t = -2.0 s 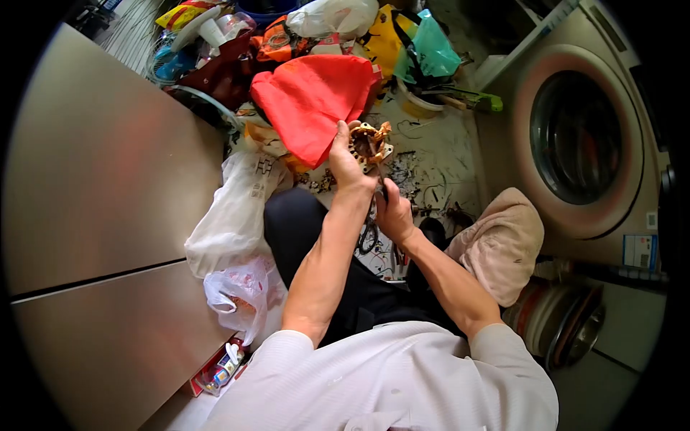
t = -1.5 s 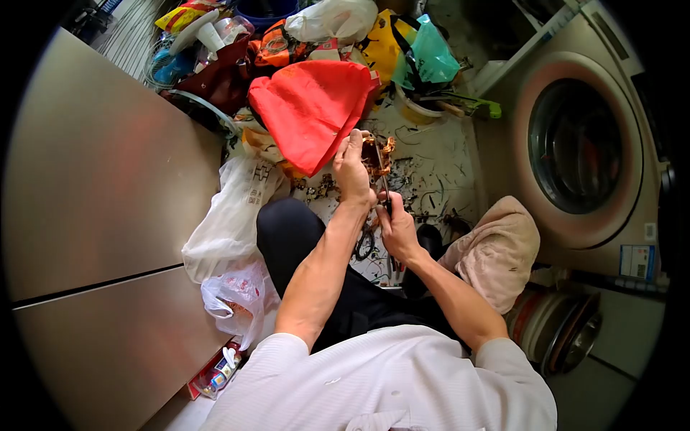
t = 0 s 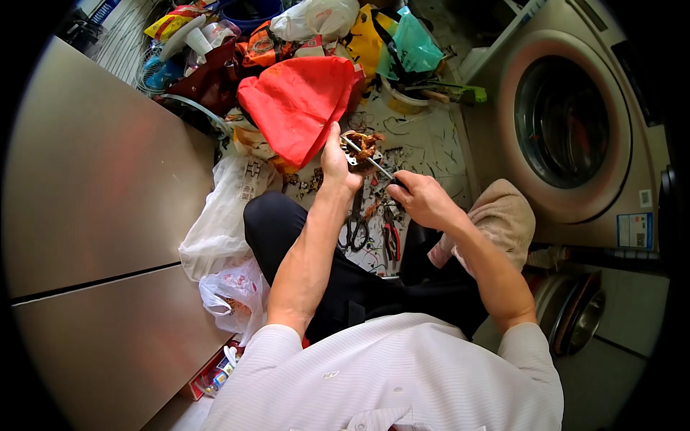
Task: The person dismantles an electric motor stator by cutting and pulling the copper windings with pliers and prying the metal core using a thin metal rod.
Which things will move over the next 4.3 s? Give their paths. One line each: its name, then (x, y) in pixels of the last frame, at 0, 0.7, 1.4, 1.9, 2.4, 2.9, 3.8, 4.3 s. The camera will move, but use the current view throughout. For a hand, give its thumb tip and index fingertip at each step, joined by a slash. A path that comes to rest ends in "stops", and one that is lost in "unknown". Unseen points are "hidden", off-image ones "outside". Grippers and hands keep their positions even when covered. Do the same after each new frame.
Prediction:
motor stator with copper windings: (358, 149) (351, 151) (371, 167) (365, 149) (356, 143) (309, 133) (342, 136) (344, 133)
thin metal rod with dark handle: (376, 165) (367, 170) (361, 190) (362, 172) (364, 152) (388, 186) (368, 251) (368, 251)
red and black pliers: (390, 233) (390, 233) (390, 233) (390, 233) (390, 233) (390, 233) (390, 233) (397, 186)
left hand: (331, 123)/(356, 130) (323, 123)/(348, 129) (352, 135)/(377, 143) (348, 122)/(366, 124) (331, 122)/(351, 126) (281, 117)/(300, 111) (322, 116)/(339, 116) (319, 120)/(347, 118)
right hand: (391, 187)/(399, 188) (378, 187)/(382, 184) (383, 207)/(397, 199) (383, 179)/(392, 168) (374, 175)/(379, 177) (394, 203)/(400, 207) (379, 243)/(393, 236) (388, 236)/(391, 241)

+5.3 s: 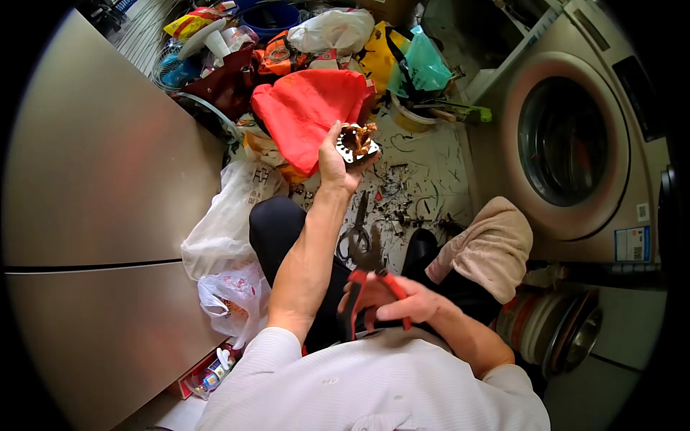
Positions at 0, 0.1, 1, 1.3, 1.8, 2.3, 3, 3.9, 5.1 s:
motor stator with copper windings: (357, 143) (359, 143) (368, 159) (367, 152) (370, 155) (390, 162) (395, 174) (361, 177) (361, 179)
red and black pliers: (373, 280) (384, 261) (395, 204) (402, 203) (397, 207) (404, 221) (419, 224) (402, 206) (374, 219)
left hand: (336, 122)/(355, 125) (336, 121)/(354, 123) (349, 135)/(363, 138) (352, 134)/(357, 132) (367, 135)/(367, 134) (378, 141)/(391, 138) (394, 151)/(400, 156) (361, 161)/(354, 158) (363, 166)/(358, 163)
right hand: (382, 319)/(347, 288) (395, 301)/(363, 268) (392, 229)/(399, 229) (402, 224)/(411, 229) (394, 230)/(397, 230) (407, 251)/(399, 245) (422, 247)/(425, 235) (424, 223)/(424, 211) (376, 244)/(381, 234)

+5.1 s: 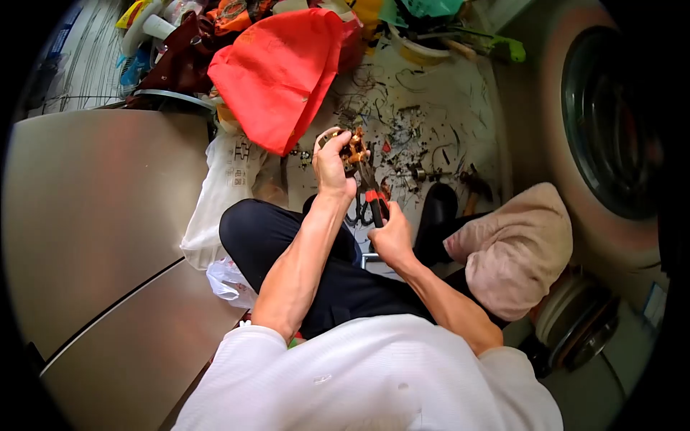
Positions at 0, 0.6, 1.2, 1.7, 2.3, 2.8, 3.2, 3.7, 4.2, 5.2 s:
motor stator with copper windings: (347, 152) (364, 149) (347, 139) (343, 144) (342, 153) (334, 150) (315, 142) (320, 142) (327, 135) (324, 136)
red and black pliers: (373, 194) (393, 192) (404, 209) (430, 172) (416, 160) (418, 176) (435, 178) (390, 176) (383, 173) (396, 178)
left hand: (347, 136)/(342, 130) (348, 132)/(353, 123) (327, 120)/(339, 115) (326, 124)/(333, 121) (328, 132)/(333, 130) (323, 131)/(327, 122) (300, 127)/(304, 115) (317, 129)/(309, 115) (340, 127)/(326, 112) (324, 121)/(313, 107)
right hand: (374, 228)/(381, 213) (378, 241)/(378, 228) (401, 237)/(393, 242) (460, 197)/(460, 159) (454, 178)/(453, 158) (419, 212)/(424, 206) (430, 212)/(432, 200) (420, 202)/(422, 170) (412, 200)/(416, 180) (428, 204)/(433, 187)

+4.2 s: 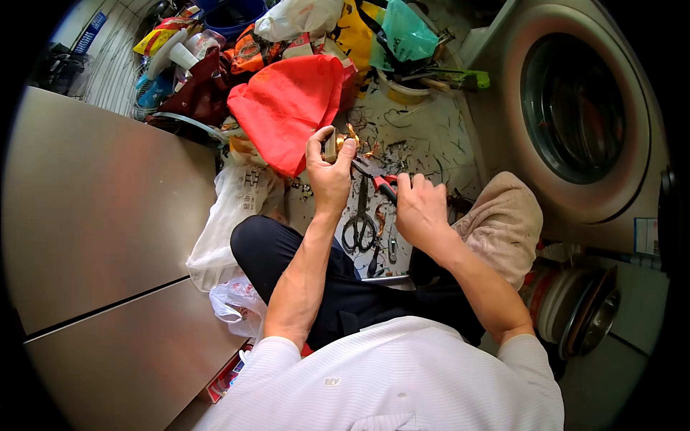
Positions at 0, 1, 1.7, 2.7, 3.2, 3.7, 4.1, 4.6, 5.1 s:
motor stator with copper windings: (339, 148) (337, 148) (359, 165) (344, 150) (354, 157) (387, 180) (371, 171) (363, 164) (359, 165)
red and black pliers: (382, 181) (393, 182) (371, 186) (400, 168) (394, 170) (411, 171) (459, 163) (419, 207) (416, 175)
left hand: (349, 140)/(338, 131) (338, 136)/(329, 126) (351, 145)/(368, 140) (354, 137)/(342, 130) (309, 134)/(330, 125) (367, 152)/(376, 147) (359, 155)/(368, 152) (349, 153)/(346, 143) (355, 157)/(347, 143)
right hand: (406, 201)/(408, 184) (420, 200)/(422, 186) (393, 180)/(377, 166) (369, 198)/(374, 192) (391, 189)/(389, 176) (434, 176)/(419, 159) (451, 179)/(439, 187) (428, 235)/(414, 216) (439, 194)/(432, 162)

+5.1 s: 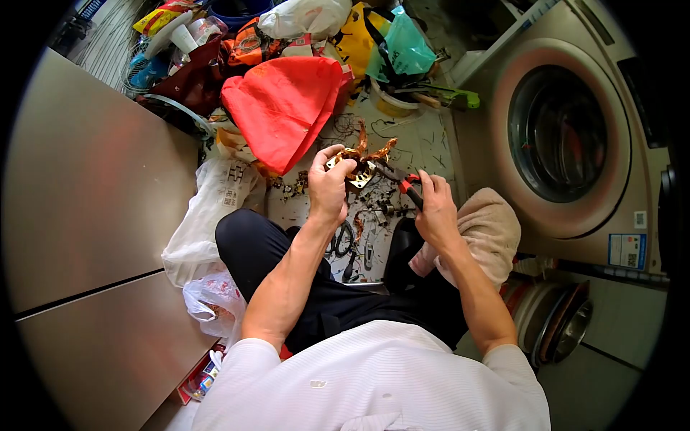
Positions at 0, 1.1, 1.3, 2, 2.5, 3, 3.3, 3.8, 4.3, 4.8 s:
motor stator with copper windings: (354, 168) (364, 175) (359, 177) (364, 173) (359, 182) (366, 186) (373, 185) (371, 179) (370, 190) (381, 192)
red and black pliers: (405, 183) (401, 191) (398, 188) (406, 182) (391, 204) (399, 221) (407, 226) (408, 217) (399, 203) (405, 210)
left hand: (351, 160)/(343, 145) (362, 169)/(359, 165) (360, 168)/(358, 163) (365, 165)/(356, 159) (360, 168)/(352, 164) (366, 176)/(364, 167) (379, 185)/(376, 166) (377, 173)/(373, 159) (368, 166)/(367, 167) (395, 183)/(393, 176)
right hand: (425, 203)/(422, 172) (422, 204)/(425, 195) (419, 201)/(421, 192) (424, 192)/(427, 179) (404, 227)/(409, 222) (389, 251)/(404, 254) (397, 253)/(407, 260) (395, 245)/(408, 253) (393, 228)/(397, 231) (392, 240)/(401, 244)

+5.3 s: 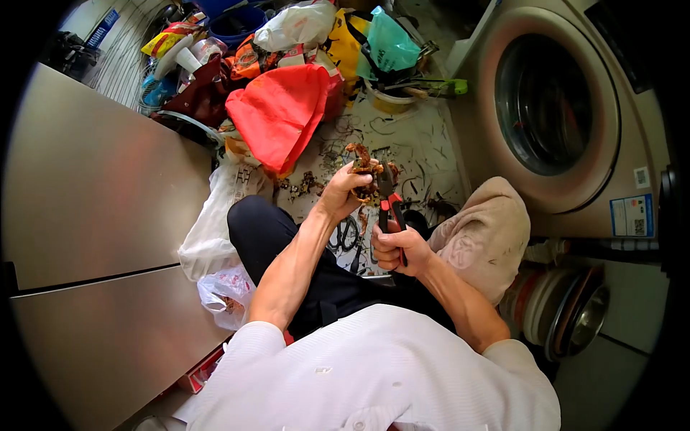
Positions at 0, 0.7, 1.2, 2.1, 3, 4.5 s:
motor stator with copper windings: (367, 181) (386, 184) (343, 171) (332, 167) (341, 177) (359, 192)
red and black pliers: (389, 203) (358, 202) (391, 186) (356, 201) (378, 199) (391, 195)
small bundle of copper wire: hidden (356, 154) (392, 158) hidden hidden hidden
left hand: (369, 176)/(379, 163) (386, 183)/(395, 173) (341, 169)/(339, 164) (327, 161)/(332, 155) (338, 166)/(341, 160) (349, 179)/(354, 181)
right hand: (382, 236)/(386, 239) (350, 255)/(353, 252) (380, 209)/(376, 217) (363, 230)/(352, 221) (382, 223)/(365, 210) (406, 211)/(408, 201)

